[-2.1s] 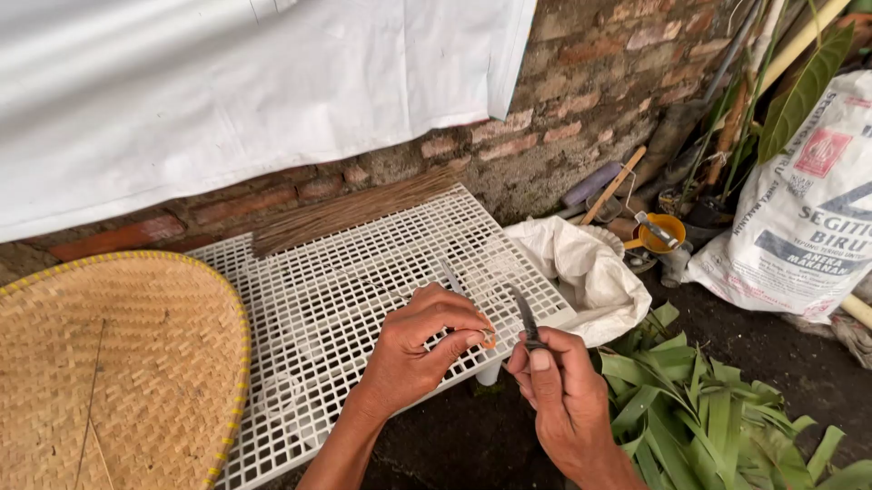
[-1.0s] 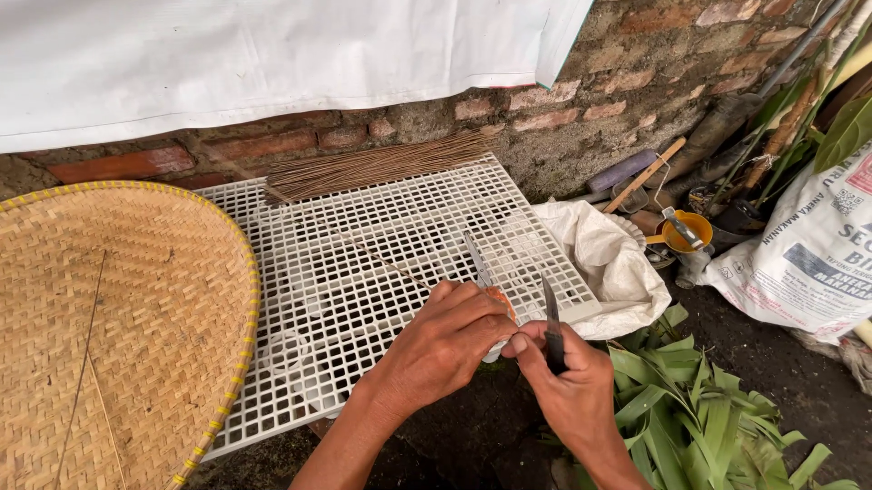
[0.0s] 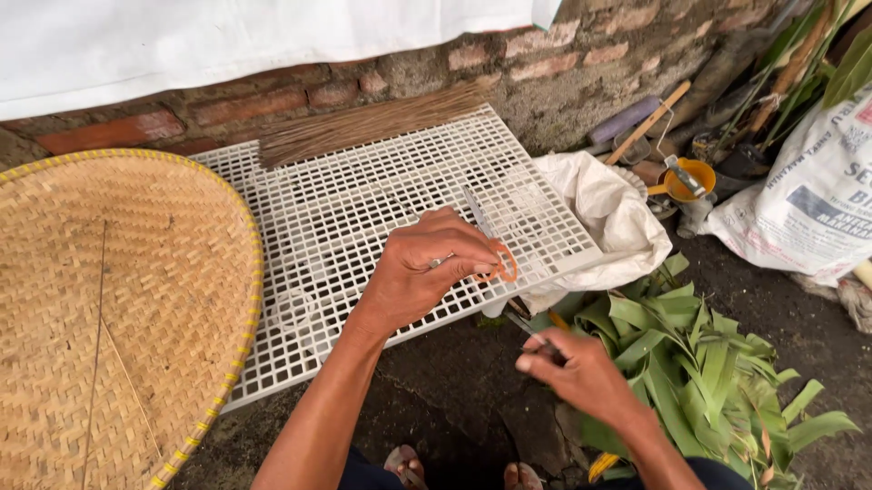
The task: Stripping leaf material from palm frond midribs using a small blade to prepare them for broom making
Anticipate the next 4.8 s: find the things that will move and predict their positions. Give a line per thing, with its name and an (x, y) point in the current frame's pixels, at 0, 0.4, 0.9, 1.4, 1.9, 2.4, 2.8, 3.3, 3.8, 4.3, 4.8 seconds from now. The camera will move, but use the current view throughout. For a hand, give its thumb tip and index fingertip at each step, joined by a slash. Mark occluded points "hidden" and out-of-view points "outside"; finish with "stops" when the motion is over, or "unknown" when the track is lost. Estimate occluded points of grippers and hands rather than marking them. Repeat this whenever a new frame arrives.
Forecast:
small dark-handled knife: (535, 338) (555, 261) (535, 289) stops
thin brown palm midrib: (450, 259) (482, 263) (477, 270) (480, 275) (480, 274) (474, 264) (447, 229) (442, 227) (433, 226) (434, 229) (440, 236)
left hand: (488, 264)/(499, 267) (513, 263)/(522, 259) (515, 279)/(520, 280) (523, 283)/(528, 283) (528, 281)/(534, 283) (526, 277)/(534, 280) (527, 277)/(530, 280) (522, 270)/(528, 275) (513, 270)/(516, 281) (520, 272)/(520, 285) (525, 275)/(522, 291)
right hand: (521, 365)/(525, 356) (561, 297)/(552, 277) (543, 318)/(538, 287) (545, 320)/(546, 289) (546, 322)/(549, 290) (544, 317)/(551, 288) (541, 315)/(551, 290) (537, 308)/(548, 285) (528, 306)/(539, 286) (530, 308)/(538, 289) (533, 314)/(546, 293)

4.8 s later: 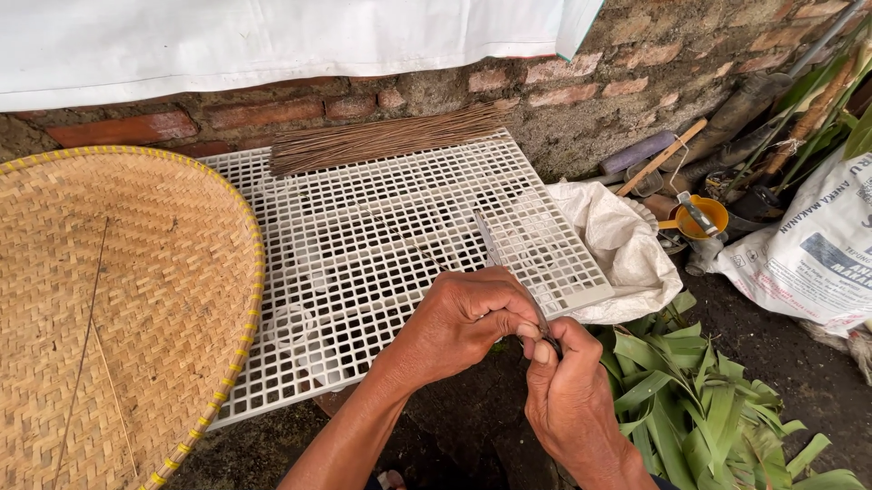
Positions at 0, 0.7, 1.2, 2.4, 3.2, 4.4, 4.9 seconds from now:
thin brown palm midrib: (450, 264) (449, 268) (485, 308) (494, 309) (500, 314) (534, 310) (546, 313)
left hand: (539, 317)/(534, 333) (532, 317)/(529, 330) (544, 330)/(549, 319) (548, 333)/(545, 325) (539, 319)/(540, 328) (533, 308)/(528, 309) (541, 309)/(540, 303)
right hand: (540, 352)/(556, 331) (535, 348)/(549, 327) (551, 354)/(565, 329) (550, 350)/(567, 313) (542, 349)/(559, 309) (549, 344)/(561, 304) (546, 339)/(555, 302)

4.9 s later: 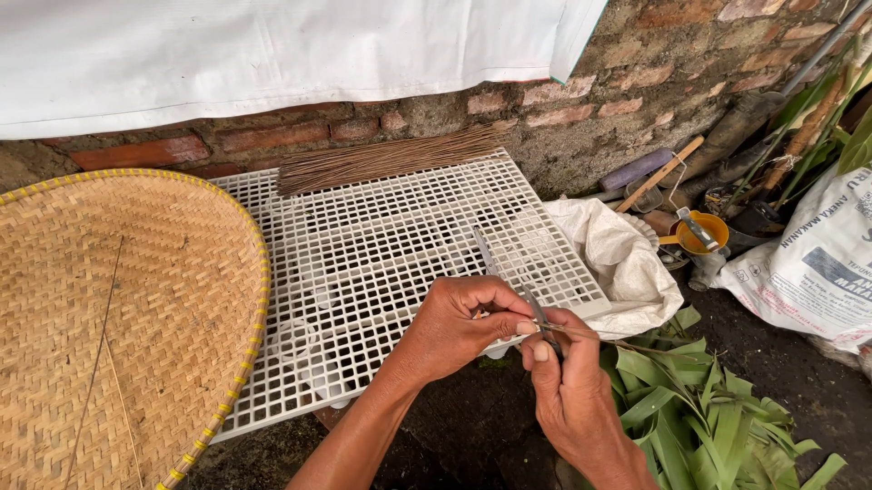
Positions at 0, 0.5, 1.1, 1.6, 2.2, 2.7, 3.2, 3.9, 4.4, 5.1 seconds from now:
small dark-handled knife: (545, 329) (537, 329) (545, 325) (541, 324) (543, 339) (543, 349) (539, 345) (536, 335) (540, 334) (529, 333)
thin brown palm midrib: (538, 325) (540, 325) (557, 327) (593, 326) (582, 398) (608, 399) (630, 392) (640, 347) (664, 363) (656, 350)
left hand: (533, 321)/(532, 315) (529, 318)/(528, 322) (524, 311)/(521, 311) (528, 313)/(525, 312) (531, 328)/(534, 305) (530, 334)/(527, 339) (526, 327)/(526, 334) (530, 318)/(524, 330) (528, 327)/(526, 329) (524, 321)/(518, 334)
right hand: (540, 351)/(549, 315) (530, 352)/(540, 316) (538, 350)/(546, 315) (535, 346)/(536, 321) (544, 353)/(548, 324) (544, 366)/(529, 384) (537, 360)/(526, 377) (533, 360)/(536, 339) (541, 362)/(541, 335) (529, 361)/(527, 331)

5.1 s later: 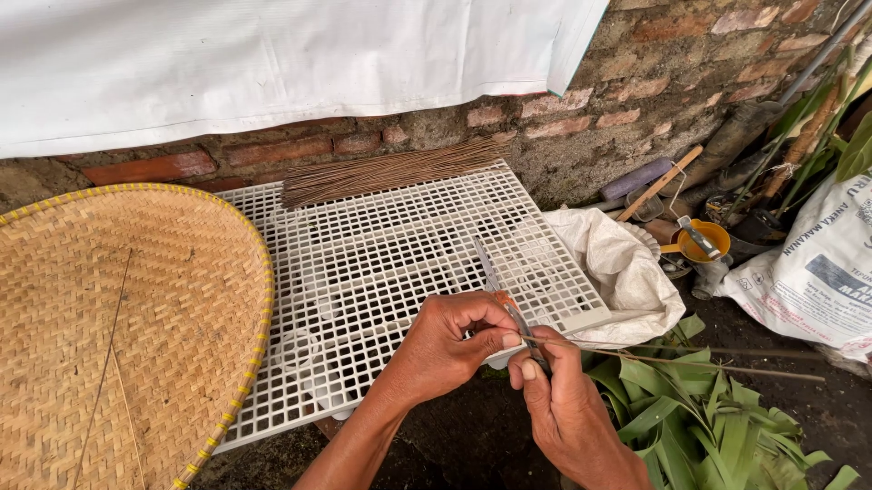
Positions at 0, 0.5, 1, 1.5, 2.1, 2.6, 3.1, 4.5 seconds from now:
small dark-handled knife: (529, 342) (532, 339) (529, 342) (533, 343) (520, 340) (541, 326) (537, 321) (519, 336)
thin brown palm midrib: (654, 358) (665, 346) (675, 360) (681, 368) (684, 369) (583, 396) (533, 393) (672, 316)
left hand: (523, 330)/(517, 343) (526, 331)/(524, 336) (521, 331)/(517, 338) (511, 333)/(513, 333) (514, 337)/(510, 341) (485, 300)/(483, 296) (535, 346)/(550, 358) (508, 332)/(505, 333)
right hand: (528, 370)/(527, 340) (535, 364)/(532, 332) (531, 366)/(527, 331) (536, 367)/(534, 333) (522, 365)/(519, 329) (538, 341)/(557, 303) (552, 348)/(560, 301) (528, 360)/(509, 332)

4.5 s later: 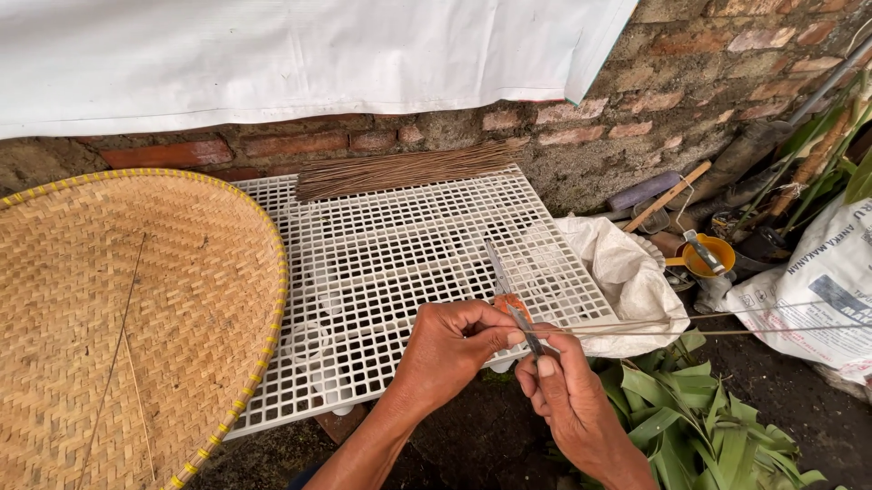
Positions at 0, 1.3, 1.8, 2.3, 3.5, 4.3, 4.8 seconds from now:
small dark-handled knife: (531, 339) (526, 342) (544, 323) (540, 330) (529, 344) (522, 308) (662, 274)
thin brown palm midrib: (688, 327) (677, 306) (657, 399) (693, 324) (699, 353) (529, 390) (382, 391)
left hand: (523, 334)/(520, 335) (513, 325)/(513, 332) (505, 312)/(491, 275) (508, 312)/(507, 319) (512, 330)/(509, 333) (538, 327)/(546, 357) (385, 365)/(399, 350)
right hand: (540, 363)/(522, 335) (533, 361)/(515, 330) (546, 345)/(539, 307) (548, 354)/(533, 325) (535, 366)/(516, 325) (534, 345)/(536, 298) (652, 296)/(660, 267)

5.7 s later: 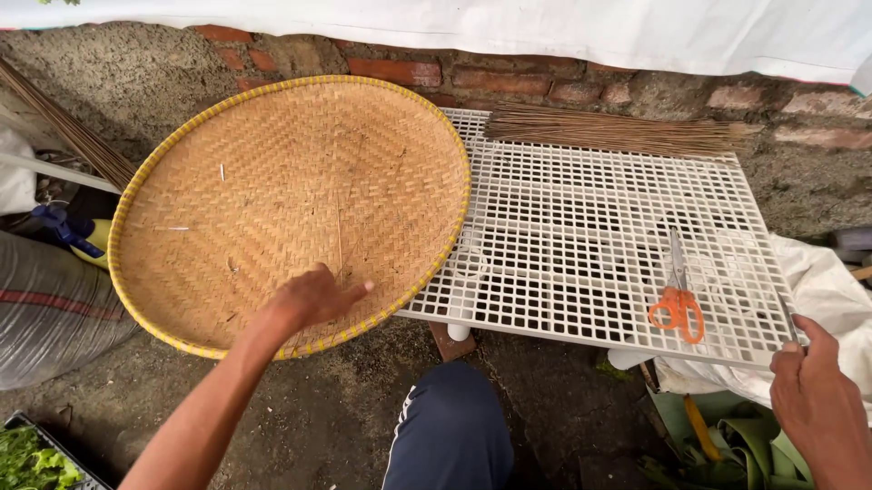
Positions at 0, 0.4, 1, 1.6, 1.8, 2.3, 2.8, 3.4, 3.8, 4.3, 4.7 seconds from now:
small dark-handled knife: (793, 331) (791, 331) (796, 336) (834, 384) (849, 391) (833, 383) (796, 346) (770, 342) (796, 372) (789, 358) (794, 353)
thin brown palm midrib: (335, 256) (342, 239) (358, 243) (366, 234) stops
thin brown palm midrib: hidden hidden hidden hidden hidden (586, 133) (598, 131) (632, 157) (652, 222) (557, 202) (565, 205)
left hand: (370, 287)/(328, 313) (336, 274)/(329, 275) (380, 263)/(352, 279) (534, 138)/(543, 128) (530, 145)/(535, 140) (538, 137)/(540, 135) (557, 153)/(568, 146) (676, 242)/(668, 238) (707, 292)/(693, 297) (726, 333)/(715, 344) (721, 331)/(715, 341)
right hand: (791, 346)/(797, 320) (788, 348)/(790, 322) (794, 356)/(794, 326) (834, 384)/(830, 368) (849, 402)/(860, 383) (830, 395)/(839, 368) (786, 363)/(789, 337) (746, 347)/(707, 333) (746, 362)/(742, 354) (748, 356)/(745, 350) (750, 351)/(739, 348)

